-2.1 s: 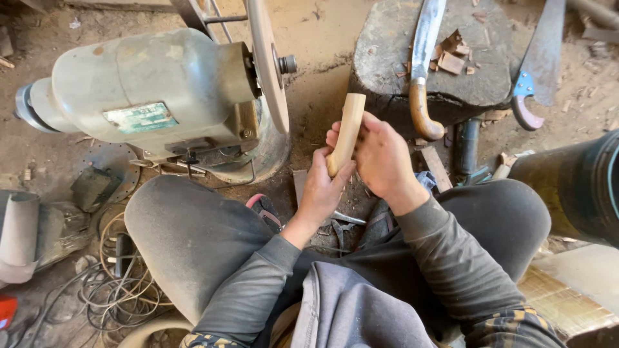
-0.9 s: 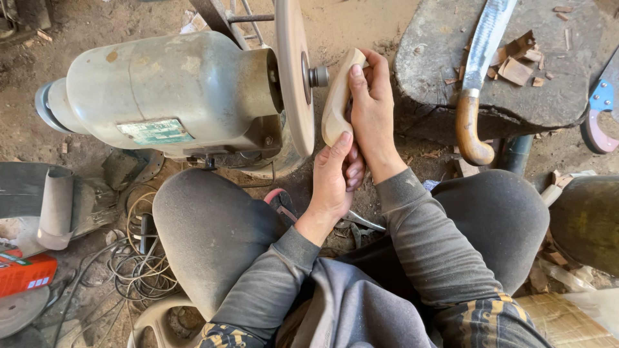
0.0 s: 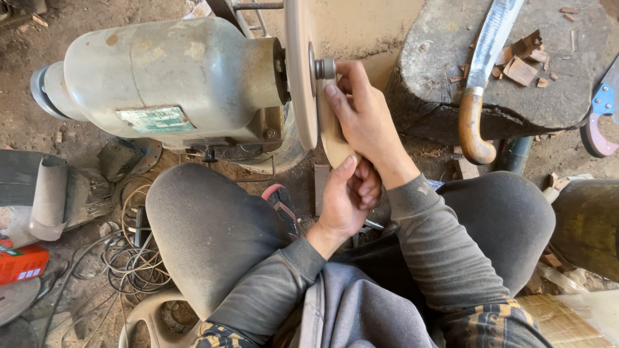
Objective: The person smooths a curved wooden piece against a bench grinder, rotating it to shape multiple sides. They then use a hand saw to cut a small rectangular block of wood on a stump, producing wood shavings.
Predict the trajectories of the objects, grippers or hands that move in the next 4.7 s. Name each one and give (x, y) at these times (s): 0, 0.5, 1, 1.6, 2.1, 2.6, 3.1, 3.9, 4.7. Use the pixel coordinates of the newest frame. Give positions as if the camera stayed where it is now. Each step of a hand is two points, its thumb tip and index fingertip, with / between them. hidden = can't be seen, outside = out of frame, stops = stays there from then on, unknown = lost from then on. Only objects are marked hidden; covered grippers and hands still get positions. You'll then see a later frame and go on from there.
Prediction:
curved pale wooden handle: (329, 126) (352, 147) (354, 132) (372, 153) (356, 109) (349, 109) (400, 120) (409, 141) (394, 156)
left hand: (347, 158)/(361, 175) (378, 188)/(374, 183) (370, 168)/(355, 169) (365, 147)/(368, 117) (357, 100)/(375, 93) (353, 101)/(369, 95) (367, 156)/(375, 136) (399, 188)/(386, 163) (361, 147)/(369, 142)
right hand: (327, 85)/(333, 68) (369, 118)/(356, 97) (371, 107)/(352, 97) (366, 130)/(356, 147) (376, 90)/(371, 100) (373, 93)/(370, 105) (436, 83)/(427, 79) (405, 118)/(413, 136) (443, 143)/(432, 163)

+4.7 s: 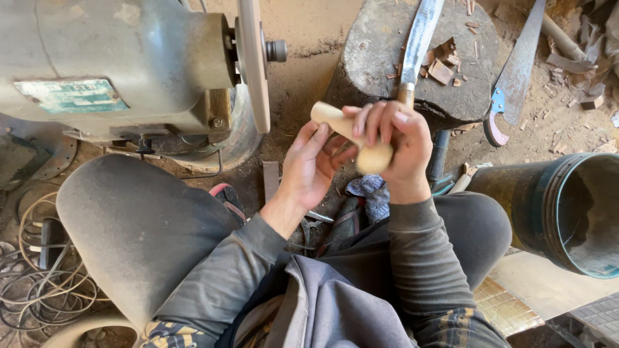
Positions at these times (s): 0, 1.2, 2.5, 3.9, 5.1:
curved pale wooden handle: (354, 133) (300, 93) (290, 106) (287, 154) (243, 199)
left hand: (322, 126)/(329, 122) (285, 132)/(297, 131) (281, 145)/(277, 134) (277, 185)/(254, 159) (206, 196)/(224, 161)
right hand: (401, 118)/(390, 138) (310, 60)/(307, 37) (305, 80)/(303, 61) (310, 138)/(310, 117) (270, 247)/(271, 226)

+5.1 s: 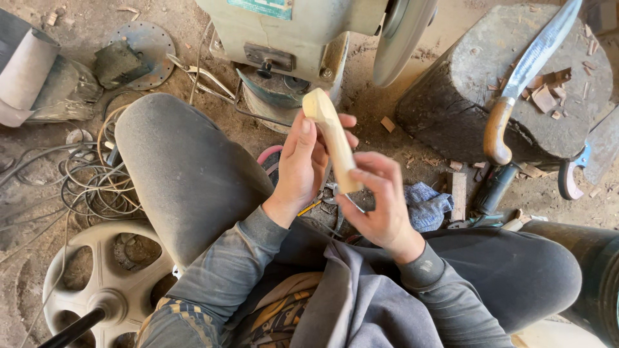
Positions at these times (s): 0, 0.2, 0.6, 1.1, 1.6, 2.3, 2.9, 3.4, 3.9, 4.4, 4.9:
curved pale wooden handle: (335, 138) (344, 156) (370, 136) (363, 102) (363, 91) (362, 86) (368, 85) (360, 88) (362, 84) (366, 85) (356, 94)
left hand: (304, 124)/(326, 100) (340, 123)/(358, 128) (342, 122)/(362, 128) (339, 107)/(333, 92) (334, 88)/(331, 77) (332, 76)/(330, 67) (338, 80)/(335, 73) (330, 75)/(328, 69) (331, 72)/(334, 73) (333, 73)/(339, 77) (325, 75)/(331, 76)
right hand: (339, 196)/(356, 169) (373, 152)/(385, 119) (413, 124)/(411, 110) (401, 96)/(400, 79) (399, 81)/(398, 70) (398, 78)/(397, 72) (405, 74)/(406, 63) (396, 77)/(398, 74) (399, 65)/(401, 69) (409, 69)/(405, 61) (398, 85)/(396, 77)

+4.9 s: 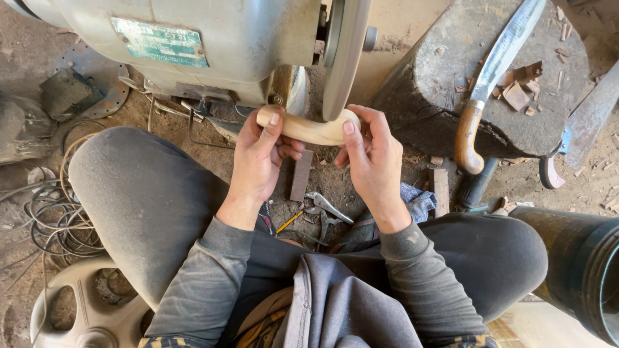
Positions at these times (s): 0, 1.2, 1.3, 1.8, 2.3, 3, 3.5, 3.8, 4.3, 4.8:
curved pale wooden handle: (309, 130) (324, 122) (321, 122) (334, 125) (343, 117) (320, 124) (333, 120) (319, 126) (301, 159) (352, 133)
left hand: (273, 114)/(283, 110) (290, 121)/(288, 112) (286, 119)/(285, 111) (310, 139)/(304, 120) (315, 133)/(312, 123) (289, 127)/(288, 121) (299, 125)/(301, 121) (284, 125)/(289, 123) (305, 159)/(314, 146) (339, 167)/(338, 159)
right hand: (350, 121)/(349, 109) (365, 105)/(360, 98) (361, 104)/(357, 98) (375, 114)/(372, 87) (377, 99)/(381, 73) (354, 111)/(357, 90) (367, 103)/(373, 83) (350, 112)/(356, 95) (313, 203)/(324, 179) (374, 116)/(367, 111)

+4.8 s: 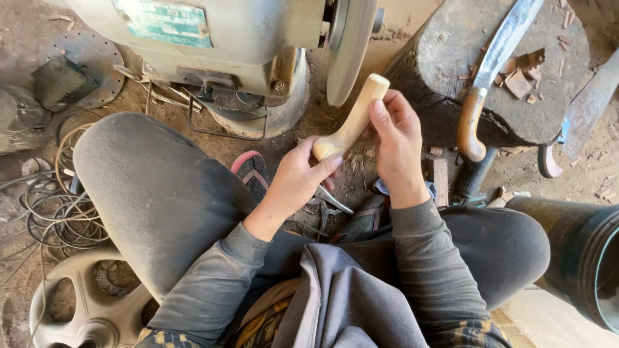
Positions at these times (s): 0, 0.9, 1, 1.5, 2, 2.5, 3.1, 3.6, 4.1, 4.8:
curved pale wooden handle: (354, 123) (355, 93) (355, 95) (370, 88) (362, 89) (354, 132) (386, 156) (362, 143) (365, 137) (367, 93)
left hand: (341, 156)/(339, 149) (338, 123)/(344, 125) (336, 128)/(345, 130) (354, 123)/(357, 123) (344, 115)/(356, 117) (336, 167)/(344, 164) (370, 194)/(355, 161) (342, 171)/(358, 164) (332, 153)/(355, 174) (353, 122)/(353, 128)
right hand: (377, 105)/(369, 101) (368, 65)/(376, 35) (367, 71)/(379, 42) (388, 63)/(400, 25) (376, 54)/(387, 19) (369, 116)/(382, 80) (383, 130)/(387, 148) (394, 136)/(377, 118) (389, 133)/(387, 113) (384, 85)/(417, 49)

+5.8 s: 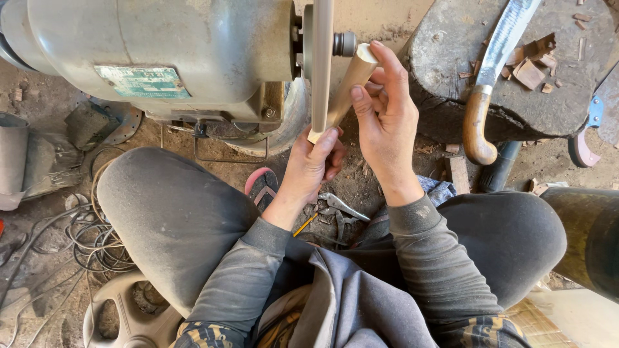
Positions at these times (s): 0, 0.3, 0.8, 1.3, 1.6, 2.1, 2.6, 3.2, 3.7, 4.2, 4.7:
curved pale wooden handle: (344, 97) (339, 102) (344, 96) (334, 117) (346, 111) (339, 107) (332, 140) (336, 140) (369, 157) (367, 196) (382, 245)
left hand: (332, 129)/(339, 133) (324, 136)/(332, 143) (338, 137)/(342, 131) (313, 146)/(332, 164) (347, 149)/(343, 151) (344, 140)/(340, 149) (330, 174)/(336, 187) (323, 167)/(333, 168) (353, 186)/(359, 179) (356, 216)/(356, 204) (348, 257)/(364, 237)
right hand: (353, 88)/(376, 53) (348, 96)/(368, 56) (358, 82)/(378, 42) (343, 99)/(357, 62) (360, 88)/(371, 56) (349, 78)/(361, 44) (338, 120)/(346, 85) (343, 124)/(348, 111) (366, 137)/(370, 142) (359, 171)/(363, 180) (410, 226)/(380, 224)

